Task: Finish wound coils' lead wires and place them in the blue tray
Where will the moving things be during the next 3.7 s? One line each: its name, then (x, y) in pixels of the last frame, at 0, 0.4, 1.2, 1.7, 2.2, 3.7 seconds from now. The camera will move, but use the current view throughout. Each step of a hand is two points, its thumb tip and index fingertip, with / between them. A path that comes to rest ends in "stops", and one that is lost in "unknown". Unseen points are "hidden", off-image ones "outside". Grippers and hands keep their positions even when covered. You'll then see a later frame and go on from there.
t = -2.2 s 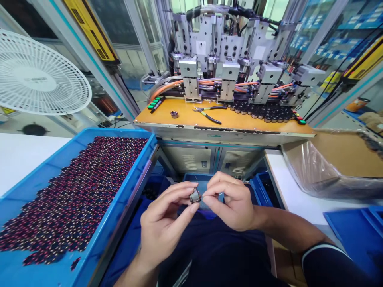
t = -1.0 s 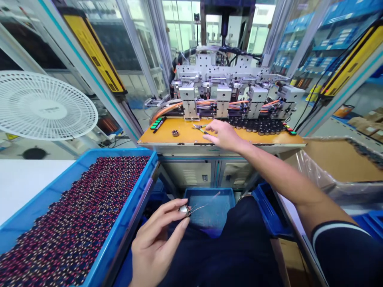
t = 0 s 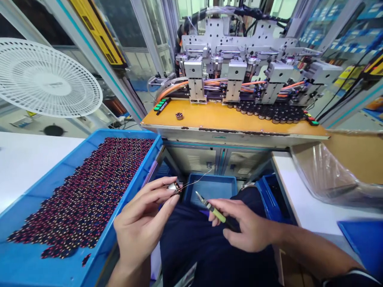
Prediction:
copper-wound stator coil: (175, 188) (175, 193) (175, 195) (175, 197) stops
green and black handled wire cutters: (215, 212) (206, 214) (205, 216) (210, 208) (212, 218) (206, 207)
left hand: (175, 197)/(176, 193) (175, 202)/(175, 199) (176, 204)/(177, 201) (174, 206)/(172, 207) (175, 212)/(150, 207) (178, 210)/(160, 194)
right hand: (226, 232)/(205, 203) (218, 234)/(193, 205) (221, 235)/(192, 205) (218, 225)/(198, 210) (230, 237)/(201, 208) (218, 229)/(205, 227)

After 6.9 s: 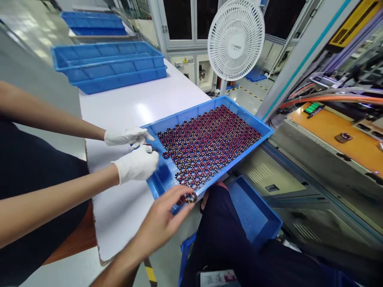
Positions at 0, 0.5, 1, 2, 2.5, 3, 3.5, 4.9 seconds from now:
copper-wound stator coil: (189, 198) (173, 166) hidden hidden hidden hidden hidden hidden
copper-wound stator coil: (344, 138) (344, 138) (344, 138) (344, 138) (344, 136) outside outside outside
left hand: (191, 202)/(194, 193) (179, 170)/(177, 165) (175, 152)/(171, 146) (239, 151)/(242, 135) (375, 140)/(366, 127) unknown

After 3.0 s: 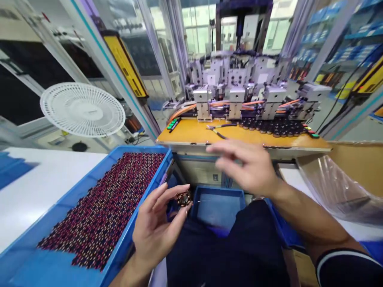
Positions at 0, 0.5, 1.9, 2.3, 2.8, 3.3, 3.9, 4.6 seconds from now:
copper-wound stator coil: (184, 199) (194, 207) (205, 220) (206, 221) (218, 233) (220, 236) (212, 228) (207, 232)
left hand: (187, 207)/(167, 185) (197, 215)/(176, 190) (207, 227)/(205, 210) (208, 227)/(206, 211) (221, 241)/(223, 222) (225, 246)/(227, 228) (216, 237)/(214, 216) (210, 241)/(209, 218)
right hand: (212, 156)/(209, 150) (216, 241)/(214, 232) (206, 214)/(214, 217) (210, 223)/(219, 222) (208, 225)/(211, 224) (213, 226)/(211, 226) (215, 207)/(221, 212) (213, 220)/(212, 226)

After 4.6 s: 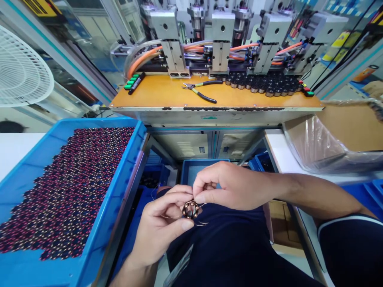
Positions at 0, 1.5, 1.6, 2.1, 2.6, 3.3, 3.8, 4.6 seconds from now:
copper-wound stator coil: (191, 210) (185, 219) (186, 215) (189, 198) (194, 208) (195, 210) (191, 197) (192, 200)
left hand: (195, 221)/(192, 197) (191, 237)/(194, 206) (196, 229)/(191, 202) (187, 208)/(188, 194) (175, 216)/(198, 198) (168, 224)/(189, 201) (175, 218)/(172, 202) (155, 207)/(184, 188)
right hand: (197, 198)/(197, 205) (198, 223)/(199, 219) (199, 216)/(199, 215) (200, 201)/(201, 203) (207, 215)/(204, 215) (207, 210)/(205, 208) (204, 195)/(204, 195) (199, 197)/(199, 199)

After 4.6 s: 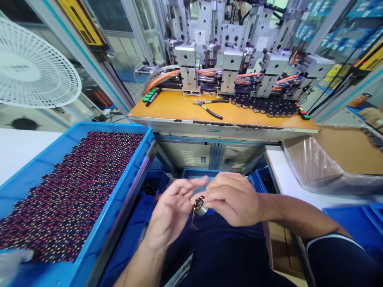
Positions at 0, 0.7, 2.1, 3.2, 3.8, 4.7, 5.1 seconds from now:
copper-wound stator coil: (200, 206) (194, 194) (204, 188) (189, 195) (183, 200) (163, 194) (172, 191)
green and black handled wire cutters: (208, 106) (208, 106) (208, 106) (208, 106) (208, 106) (218, 149) (209, 216)
left hand: (168, 208)/(192, 194) (195, 203)/(192, 191) (188, 201)/(182, 185) (190, 204)/(194, 196) (181, 209)/(186, 206) (162, 201)/(163, 198) (171, 200)/(172, 195)
right hand: (207, 203)/(206, 205) (204, 194)/(204, 199) (208, 192)/(207, 186) (226, 182)/(222, 181) (200, 154)/(204, 155) (225, 160)/(214, 143) (217, 242)/(194, 208)

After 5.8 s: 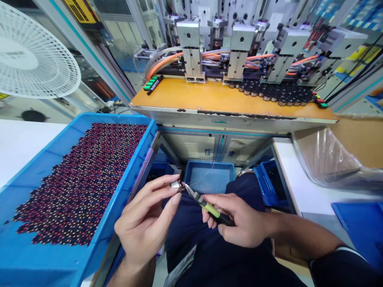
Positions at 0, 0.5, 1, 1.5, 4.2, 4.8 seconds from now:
copper-wound stator coil: (178, 186) (177, 187) (180, 195) (180, 195) hidden hidden
green and black handled wire cutters: (209, 207) (215, 200) (216, 210) (212, 209) (209, 93) (209, 93)
left hand: (178, 195)/(180, 190) (176, 197)/(174, 195) (178, 205)/(156, 200) (177, 206)/(158, 198) outside (328, 94)/(343, 71)
right hand: (219, 231)/(194, 210) (225, 222)/(204, 206) (231, 234)/(198, 205) (226, 233)/(197, 213) unknown

